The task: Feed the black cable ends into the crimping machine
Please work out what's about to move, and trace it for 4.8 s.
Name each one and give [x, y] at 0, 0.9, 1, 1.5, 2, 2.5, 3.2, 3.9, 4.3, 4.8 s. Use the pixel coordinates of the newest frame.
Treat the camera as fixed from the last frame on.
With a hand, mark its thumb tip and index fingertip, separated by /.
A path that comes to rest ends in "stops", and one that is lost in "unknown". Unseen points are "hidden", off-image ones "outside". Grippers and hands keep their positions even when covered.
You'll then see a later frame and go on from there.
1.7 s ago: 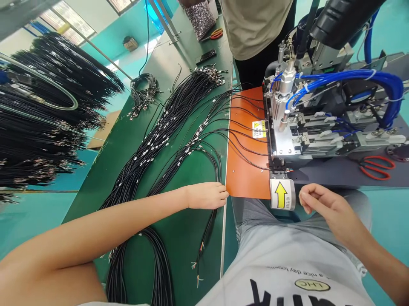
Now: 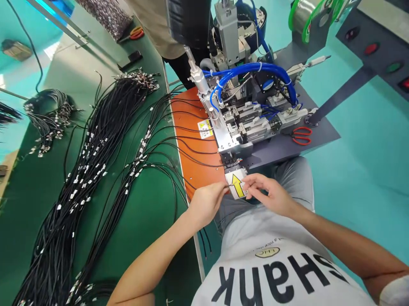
black cable with stripped end: [179, 174] [190, 174] [190, 175] [190, 174] [192, 174] [190, 175] [187, 174] [182, 169] [179, 166] [187, 173]
left hand: [229, 193]/[231, 193] [234, 185]/[238, 182] [234, 185]/[238, 182] [236, 186]/[236, 185] [237, 183]/[236, 177] [233, 175]/[236, 175] [232, 177]/[232, 177] [215, 178]/[219, 164] [213, 168]/[216, 156] [238, 180]/[238, 179]
right hand: [249, 192]/[242, 183] [246, 174]/[244, 177] [243, 179]/[243, 179] [244, 182]/[246, 181] [238, 182]/[241, 183] [237, 179]/[240, 182] [237, 181]/[238, 184] [246, 197]/[249, 200] [244, 196]/[246, 199] [240, 182]/[242, 185]

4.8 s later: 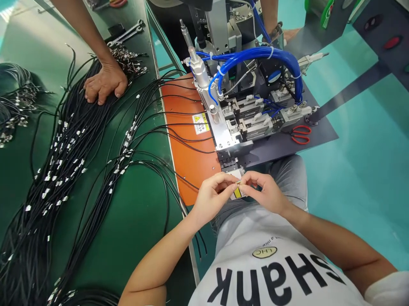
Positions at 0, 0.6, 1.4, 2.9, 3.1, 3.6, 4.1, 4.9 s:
black cable with stripped end: [181, 177] [181, 176] [182, 174] [187, 151] stops
left hand: [239, 186]/[239, 184] [234, 176]/[231, 179] [236, 179]/[235, 180] [222, 164]/[230, 158] stops
right hand: [241, 187]/[243, 190] [236, 181]/[238, 185] [240, 176]/[241, 179] [237, 154]/[239, 158] stops

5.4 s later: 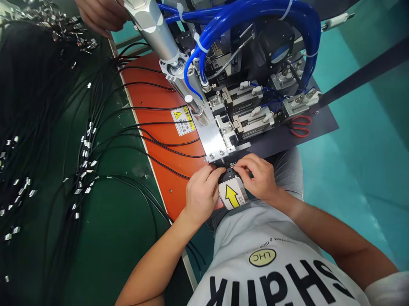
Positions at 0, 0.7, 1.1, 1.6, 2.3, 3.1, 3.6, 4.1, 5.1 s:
black cable with stripped end: [166, 167] [170, 165] [169, 165] [170, 164] [158, 142] [174, 149] stops
black cable with stripped end: hidden hidden hidden hidden hidden [146, 222] [145, 205] [158, 189] [159, 188]
left hand: [218, 177]/[225, 170] [216, 180]/[225, 170] [215, 180]/[224, 170] [205, 193]/[211, 176] [198, 186]/[198, 168] [200, 283]/[200, 284] [210, 213]/[213, 207] [230, 205]/[233, 198] [235, 203]/[235, 197]
right hand: [238, 167]/[236, 169] [237, 159]/[237, 166] [232, 160]/[234, 165] [239, 156]/[238, 165] [256, 176]/[252, 177] [267, 188]/[264, 189] [228, 211]/[227, 200] [245, 192]/[240, 192] [234, 196]/[238, 198]

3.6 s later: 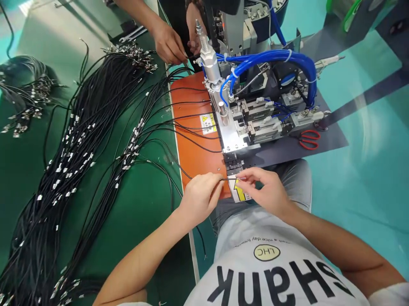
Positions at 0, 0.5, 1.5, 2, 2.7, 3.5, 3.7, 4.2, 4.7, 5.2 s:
black cable with stripped end: [181, 169] [191, 160] [192, 159] [192, 159] [192, 160] [192, 162] [193, 161] [191, 162] stops
left hand: [223, 186]/[225, 183] [239, 181]/[242, 177] [243, 178]/[244, 174] [239, 174]/[239, 174] [240, 175]/[240, 173] [240, 176]/[237, 174] stops
right hand: [237, 185]/[237, 178] [251, 171]/[248, 173] [243, 176]/[246, 179] [242, 175]/[243, 180] [243, 175]/[244, 179] [242, 176]/[243, 179] [242, 176]/[243, 180] [243, 176]/[244, 180] [242, 177]/[243, 181] [245, 176]/[240, 175]

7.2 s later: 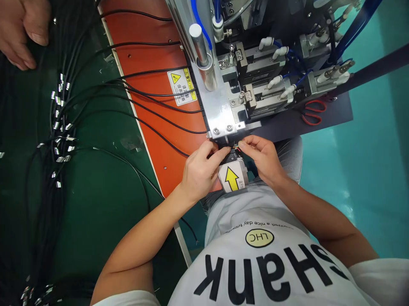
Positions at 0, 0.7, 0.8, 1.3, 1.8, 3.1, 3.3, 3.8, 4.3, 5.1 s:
left hand: [218, 158]/[230, 150] [220, 157]/[230, 149] [219, 157]/[230, 149] [221, 158]/[232, 150] [222, 157]/[233, 149] [222, 157]/[229, 152] [220, 158]/[230, 152] [222, 160]/[233, 151] [222, 161]/[233, 152] [220, 169]/[231, 155]
right hand: [239, 144]/[241, 148] [239, 144]/[241, 148] [239, 144]/[241, 147] [239, 143]/[241, 148] [239, 143]/[241, 148] [238, 144]/[238, 145] [243, 144]/[242, 147] [247, 144]/[242, 142] [239, 142]/[242, 148] [247, 140]/[244, 150]

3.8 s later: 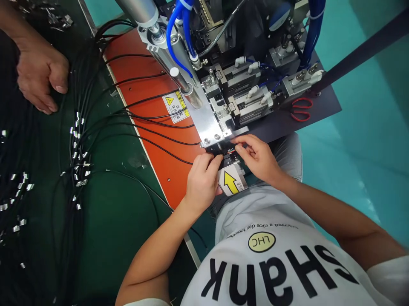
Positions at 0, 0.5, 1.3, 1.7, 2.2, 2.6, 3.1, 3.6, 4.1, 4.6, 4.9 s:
black cable with stripped end: [166, 151] [167, 151] [167, 150] [163, 148] [152, 138] [164, 138] stops
black cable with stripped end: [142, 182] [142, 182] [142, 182] [142, 182] [142, 182] [152, 189] [146, 182] [160, 182] stops
left hand: [216, 166]/[225, 156] [216, 166]/[225, 156] [214, 173]/[223, 159] [200, 185]/[207, 168] [178, 180]/[182, 162] [181, 249]/[180, 252] [201, 203]/[200, 204] [222, 197]/[224, 197] [222, 199]/[228, 195] [223, 191]/[226, 186] [222, 191]/[226, 187]
right hand: [236, 148]/[232, 147] [230, 147]/[234, 151] [235, 145]/[236, 153] [247, 153]/[245, 158] [261, 162]/[258, 163] unknown

